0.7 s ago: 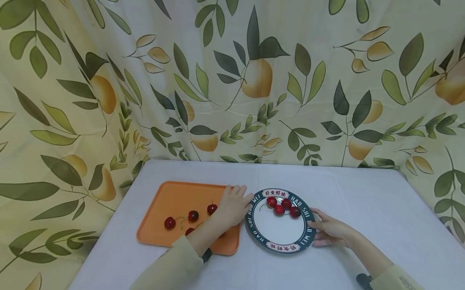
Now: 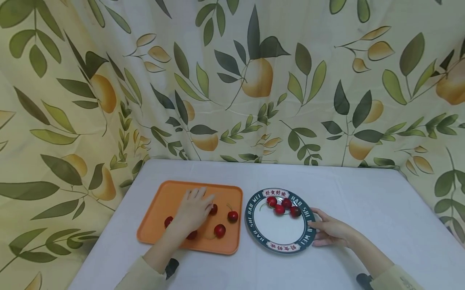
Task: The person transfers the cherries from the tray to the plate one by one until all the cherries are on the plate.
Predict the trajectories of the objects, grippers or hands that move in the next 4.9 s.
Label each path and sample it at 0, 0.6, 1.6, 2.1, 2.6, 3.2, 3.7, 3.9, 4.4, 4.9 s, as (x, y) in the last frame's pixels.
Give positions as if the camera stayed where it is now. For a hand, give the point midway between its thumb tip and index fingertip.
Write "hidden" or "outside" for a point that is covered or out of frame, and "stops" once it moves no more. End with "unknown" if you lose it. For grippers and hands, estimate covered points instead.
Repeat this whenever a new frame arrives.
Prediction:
red cherry: (169, 222) (169, 222) (169, 222) (169, 222) (169, 222) (170, 223) (170, 223) (171, 223) (176, 208) (211, 195)
left hand: (222, 202) (191, 214) (184, 216) (185, 219) (177, 222) (169, 221) (168, 226) (168, 226) (173, 215) (206, 203)

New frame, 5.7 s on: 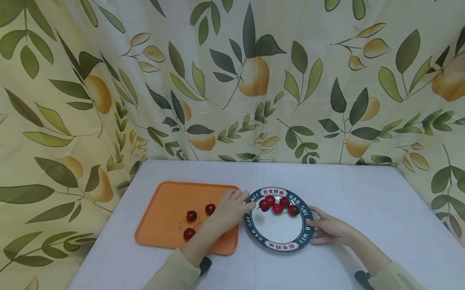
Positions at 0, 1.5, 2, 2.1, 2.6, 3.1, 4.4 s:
red cherry: (264, 205) (296, 220) stops
left hand: (259, 207) (293, 220) (290, 217) (289, 215) (274, 214) (246, 208) (192, 211)

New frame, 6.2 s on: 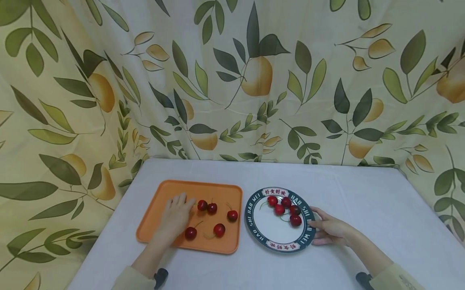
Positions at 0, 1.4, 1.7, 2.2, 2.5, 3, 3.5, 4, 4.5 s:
dark red cherry: (202, 205) (263, 198) (265, 201) stops
left hand: (199, 206) (262, 197) (263, 202) (264, 205) (263, 205) (263, 202) (254, 203) (239, 211) (222, 210)

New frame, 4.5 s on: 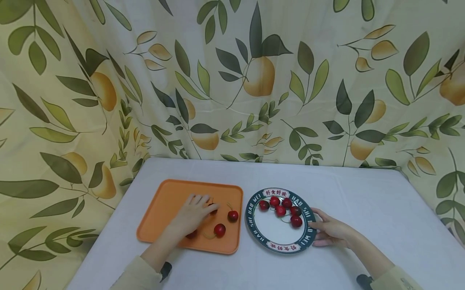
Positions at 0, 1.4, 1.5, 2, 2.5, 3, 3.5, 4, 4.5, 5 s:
dark red cherry: (192, 234) (192, 235) (193, 234) (194, 234) (194, 235) (196, 233) (202, 218) (225, 209) (253, 211) (270, 216)
left hand: (223, 211) (198, 223) (196, 224) (193, 229) (189, 230) (189, 231) (194, 221) (217, 214) (246, 214) (264, 217)

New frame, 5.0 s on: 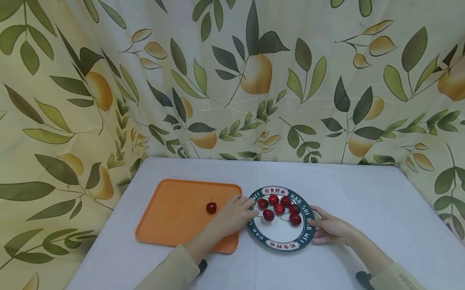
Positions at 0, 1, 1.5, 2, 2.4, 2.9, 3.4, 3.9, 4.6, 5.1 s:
left hand: (263, 216) (264, 212) (258, 207) (241, 204) (229, 209) (220, 223) (216, 232) (215, 234) (220, 234) (220, 232)

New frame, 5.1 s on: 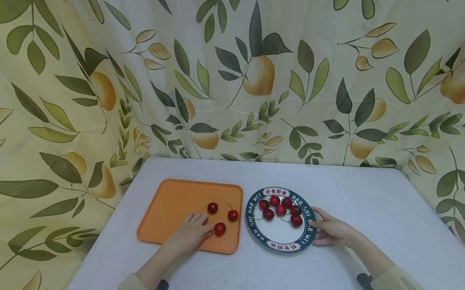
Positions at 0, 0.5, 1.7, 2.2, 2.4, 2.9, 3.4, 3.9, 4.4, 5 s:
bright red cherry: (219, 230) (227, 220) (271, 211) (282, 221) (282, 220) (279, 222) stops
left hand: (221, 232) (228, 224) (270, 216) (280, 222) (281, 223) (279, 223) (277, 222) (271, 214) (245, 201) (223, 194)

